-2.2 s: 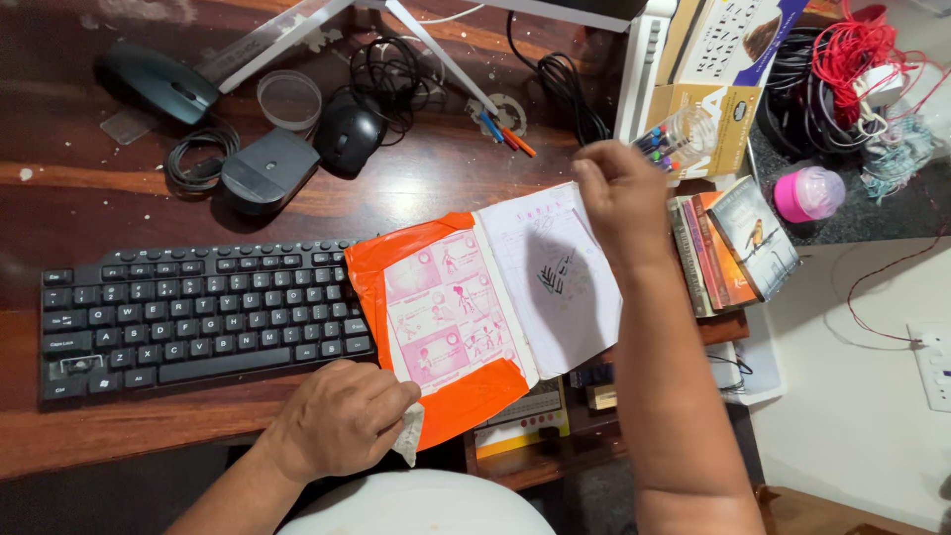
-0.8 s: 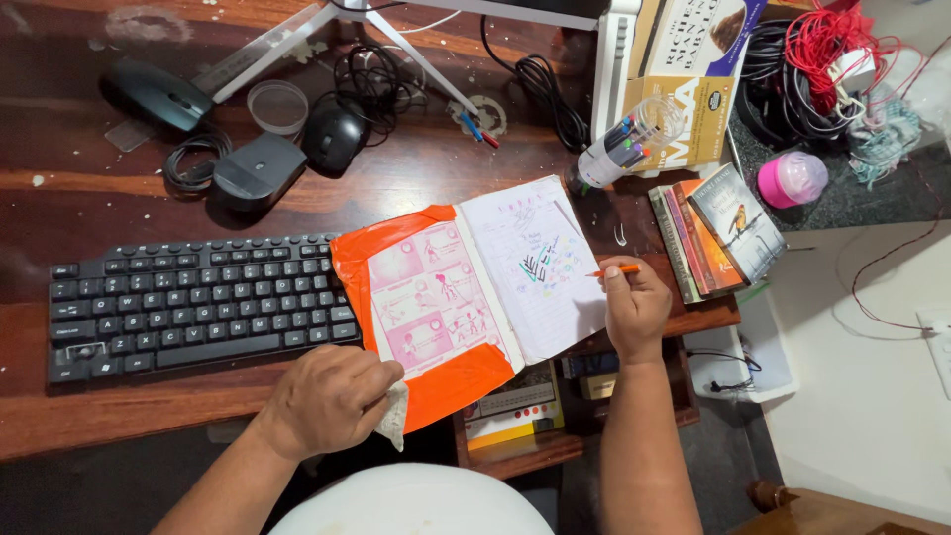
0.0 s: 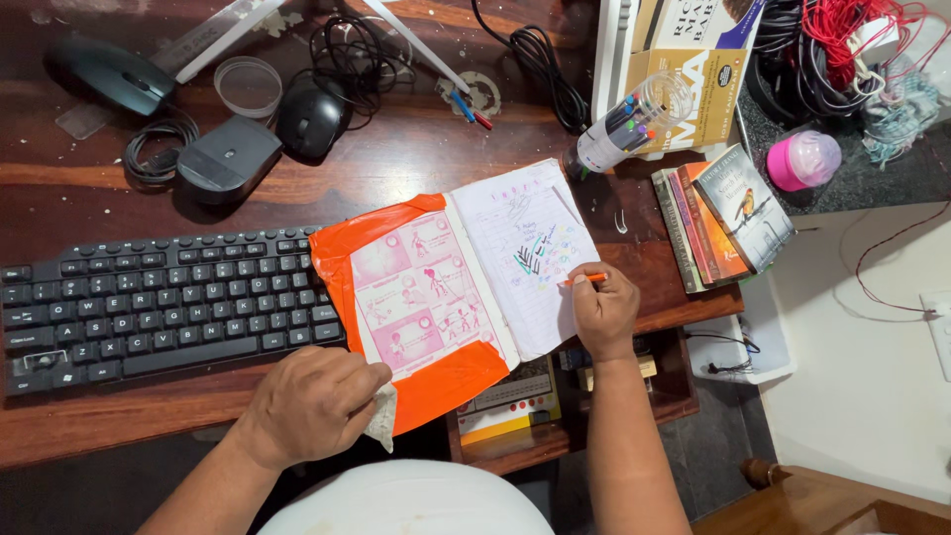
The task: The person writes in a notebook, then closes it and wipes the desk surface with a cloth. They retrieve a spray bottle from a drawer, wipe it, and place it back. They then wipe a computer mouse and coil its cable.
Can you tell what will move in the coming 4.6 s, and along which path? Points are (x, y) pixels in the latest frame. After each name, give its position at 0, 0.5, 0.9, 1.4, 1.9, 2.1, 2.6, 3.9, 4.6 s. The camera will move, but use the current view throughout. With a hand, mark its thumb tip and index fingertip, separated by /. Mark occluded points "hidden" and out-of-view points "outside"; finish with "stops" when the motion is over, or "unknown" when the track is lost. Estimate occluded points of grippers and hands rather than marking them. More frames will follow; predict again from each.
orange pencil: (585, 278) (586, 276) (609, 265) (687, 88) hidden hidden hidden hidden hidden
blue pencil: (464, 107) (464, 107) (464, 107) (464, 107) (464, 107) (463, 91) (542, 157) (550, 300) (574, 292)
right hand: (583, 275)/(572, 276) (584, 271)/(575, 272) (606, 258)/(597, 259) (728, 69)/(727, 71) (482, 123)/(484, 112) (464, 102)/(472, 92) (540, 168)/(544, 157) (548, 306)/(555, 294) (568, 297)/(568, 286)

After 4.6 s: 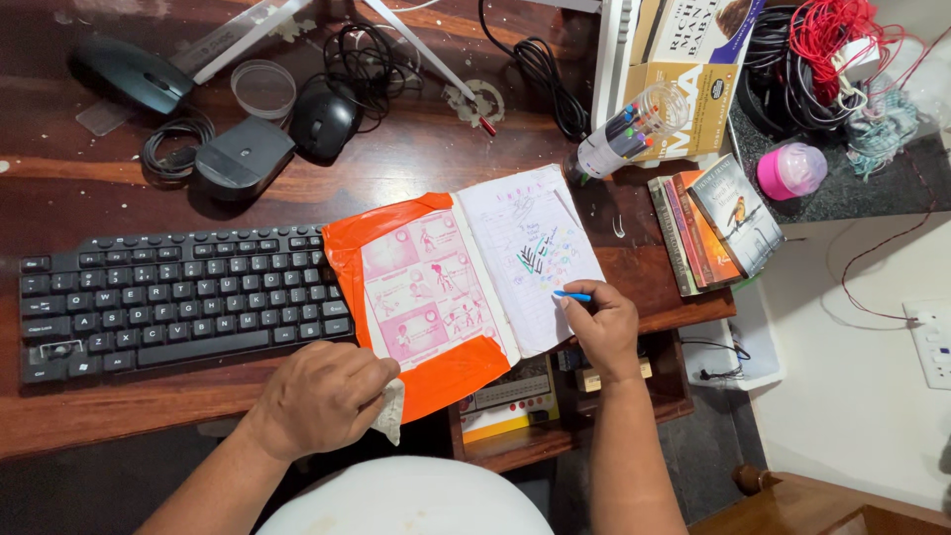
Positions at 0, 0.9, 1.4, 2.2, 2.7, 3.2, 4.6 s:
red pencil: (487, 126) (487, 126) (487, 126) (487, 126) (482, 122) (562, 185) (574, 280)
right hand: (567, 299)/(567, 289) (562, 288)/(560, 287) (582, 278)/(578, 281) (684, 107)/(684, 106) (484, 121)/(490, 114) (563, 190)/(563, 179) (587, 284)/(587, 278)

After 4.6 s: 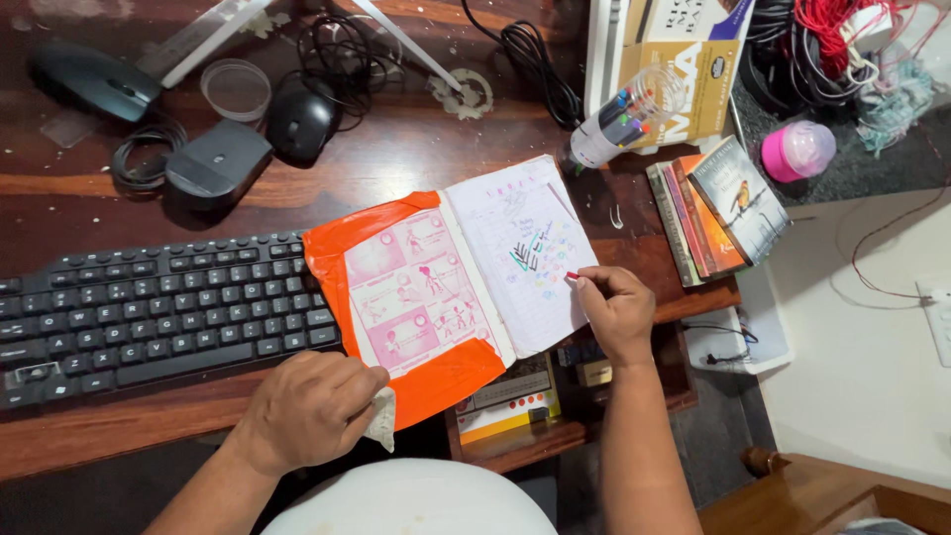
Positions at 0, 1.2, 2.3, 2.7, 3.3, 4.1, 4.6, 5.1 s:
orange-covered notebook: (467, 287) (467, 287) (467, 287) (461, 295) (552, 249) (529, 253) (536, 271) (536, 271)
off-white cloth: (382, 418) (380, 420) (380, 424) (378, 426) (369, 418) (362, 412) (362, 421) (411, 457)
left hand: (378, 401)/(379, 380) (376, 402)/(377, 377) (374, 406)/(376, 385) (376, 410)/(374, 390) (349, 409)/(354, 393) (345, 401)/(351, 386) (351, 408)/(355, 389) (402, 471)/(398, 459)
right hand: (586, 280)/(586, 273) (585, 267)/(584, 263) (725, 97)/(717, 102) (491, 331)/(502, 299) (595, 318)/(601, 301) (507, 332)/(528, 283) (509, 357)/(517, 338) (403, 458)/(390, 446)

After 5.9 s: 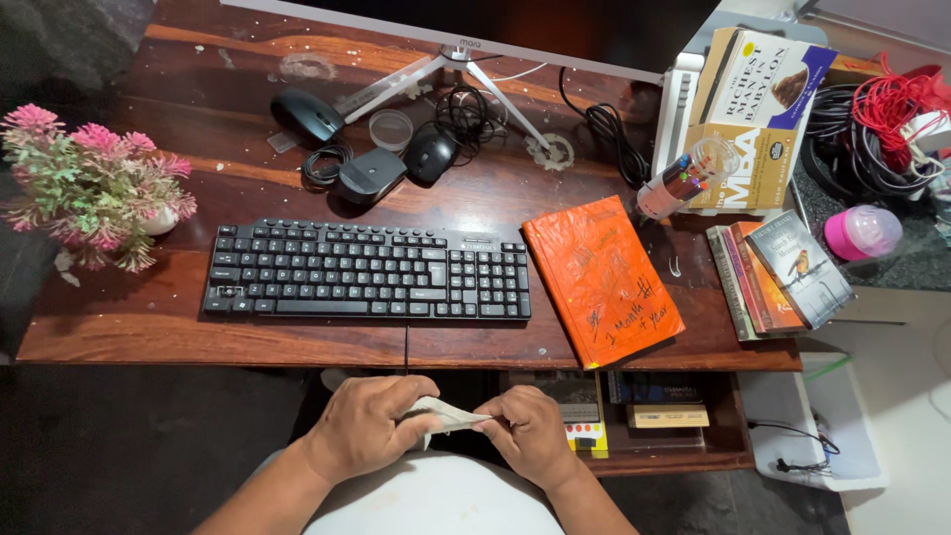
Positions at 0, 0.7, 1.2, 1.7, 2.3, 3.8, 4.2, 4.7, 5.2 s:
off-white cloth: (446, 416) (471, 420) (404, 423) (375, 298) (347, 289) stops
clear round plastic lid: (391, 129) (391, 129) (391, 129) (391, 129) (391, 129) (389, 136) (454, 167) (694, 248) (715, 149)
left hand: (435, 419)/(431, 397) (372, 454)/(393, 432) (319, 460)/(333, 406) (363, 282)/(359, 240) (422, 324)/(421, 319) (366, 134)/(362, 139) (445, 209)/(439, 208) (537, 394)/(547, 364) (527, 392)/(534, 377)
right hand: (475, 423)/(482, 416) (571, 406)/(578, 414) (518, 416)/(524, 413) (524, 319)/(531, 309) (515, 306)/(526, 314) (527, 321)/(539, 325) (531, 324)/(546, 308) (655, 282)/(697, 226) (709, 177)/(710, 119)

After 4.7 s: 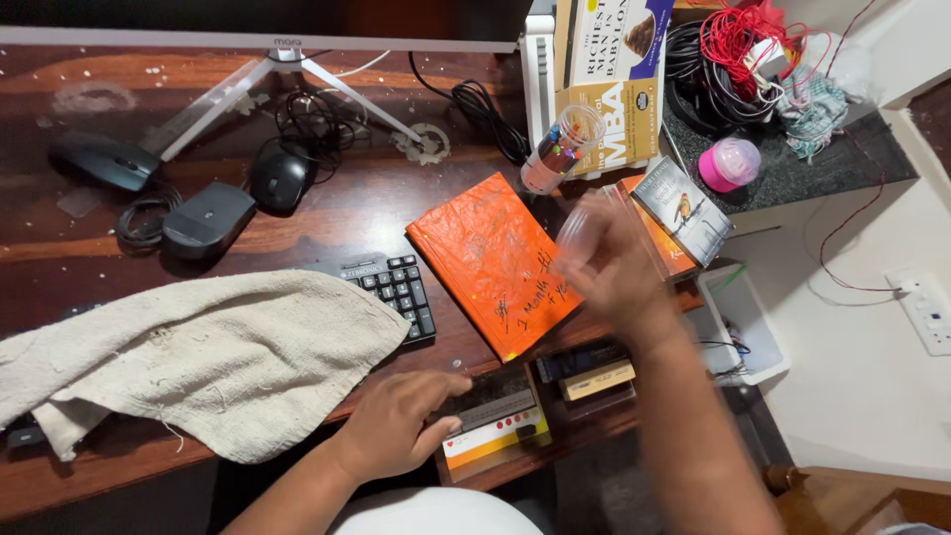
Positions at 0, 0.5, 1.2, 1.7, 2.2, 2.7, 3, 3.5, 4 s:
clear round plastic lid: (581, 235) (586, 118) (628, 203) (508, 358) (498, 349) (497, 340) (498, 347) (506, 336) (499, 336)
clear tube of colored pencils: (560, 150) (553, 149) (569, 226) (483, 365) (473, 356) (472, 352) (473, 356) (484, 349) (479, 347)
left hand: (457, 418)/(461, 384) (447, 419)/(452, 399) (446, 414)/(450, 383) (498, 388)/(472, 320) (492, 379)/(466, 317) stops
right hand: (553, 273)/(582, 207) (589, 148)/(578, 87) (608, 249)/(598, 178) (513, 382)/(488, 312) (518, 372)/(480, 312) (509, 372)/(498, 295) (518, 367)/(476, 316) (517, 342)/(513, 251) (503, 365)/(488, 279)

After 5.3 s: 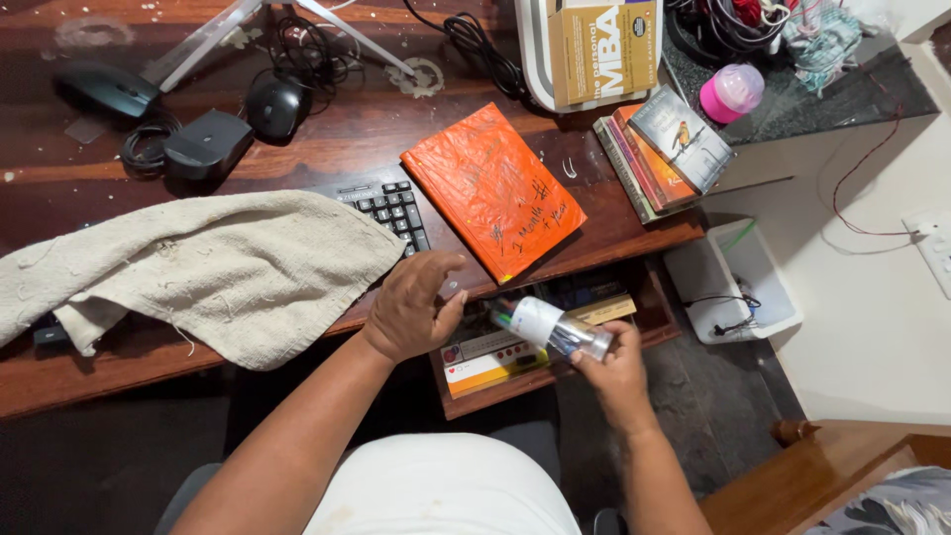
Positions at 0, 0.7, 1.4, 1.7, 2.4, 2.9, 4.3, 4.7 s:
clear round plastic lid: (603, 346) (541, 326) (585, 311) (651, 302) (650, 301) (650, 300) (550, 326) (531, 320)
clear tube of colored pencils: (556, 330) (499, 324) (537, 326) (606, 319) (612, 311) (611, 312) (504, 346) (487, 333)
left hand: (461, 293)/(459, 258) (469, 299)/(471, 262) (469, 302)/(473, 266) (469, 299)/(471, 265) (469, 299)/(471, 264) (468, 300)/(470, 265) (470, 300)/(472, 265) (351, 323)/(340, 290)
right hand: (579, 350)/(602, 322) (523, 336)/(539, 309) (574, 338)/(560, 295) (651, 319)/(627, 291) (570, 335)/(581, 305) (568, 334)/(587, 302) (479, 375)/(478, 326) (516, 352)/(526, 298)

